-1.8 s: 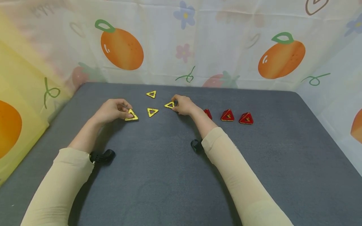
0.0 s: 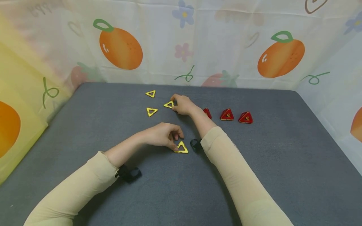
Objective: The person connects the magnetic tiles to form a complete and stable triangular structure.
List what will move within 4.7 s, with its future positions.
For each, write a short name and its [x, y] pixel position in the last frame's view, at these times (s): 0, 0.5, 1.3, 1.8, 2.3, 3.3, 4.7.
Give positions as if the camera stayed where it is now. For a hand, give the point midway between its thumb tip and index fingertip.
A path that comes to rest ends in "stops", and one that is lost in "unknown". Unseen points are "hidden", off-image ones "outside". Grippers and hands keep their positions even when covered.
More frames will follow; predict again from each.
yellow and red triangular magnetic tile: [170, 105] [170, 105] [174, 104] [177, 101] [185, 115] [188, 143] [186, 145]
right hand: [168, 104] [168, 104] [173, 103] [173, 99] [180, 114] [183, 143] [180, 148]

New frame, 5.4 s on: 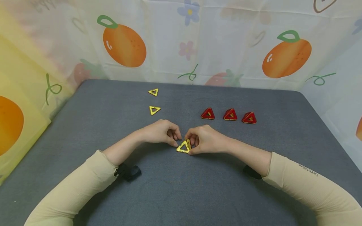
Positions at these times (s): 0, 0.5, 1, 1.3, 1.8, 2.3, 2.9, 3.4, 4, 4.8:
yellow and red triangular magnetic tile: [154, 110] [154, 110] [154, 110] [154, 110] [154, 110] [151, 110] [166, 122] [177, 137] [179, 142] [182, 145]
left hand: [175, 142] [157, 114] [149, 106] [150, 108] [150, 110] [148, 110] [163, 120] [174, 136] [176, 142] [179, 145]

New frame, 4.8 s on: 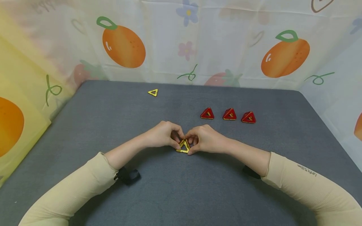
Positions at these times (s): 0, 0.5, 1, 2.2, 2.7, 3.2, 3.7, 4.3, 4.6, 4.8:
yellow and red triangular magnetic tile: [153, 92] [153, 92] [153, 92] [153, 92] [153, 92] [154, 92] [153, 92] [155, 97] [161, 100] [164, 102]
left hand: [179, 145] [180, 145] [179, 145] [142, 90] [148, 89] [150, 91] [151, 93] [152, 95] [160, 98] [163, 103]

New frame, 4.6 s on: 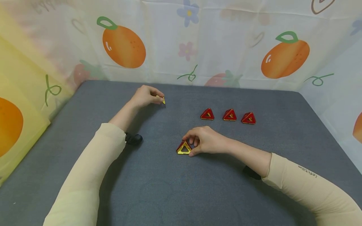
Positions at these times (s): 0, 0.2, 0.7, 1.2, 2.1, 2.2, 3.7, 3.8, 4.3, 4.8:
yellow and red triangular magnetic tile: [162, 100] [164, 103] [177, 115] [185, 129] [184, 146] stops
left hand: [160, 98] [163, 103] [174, 113] [183, 125] [182, 143] [182, 144] [178, 149] stops

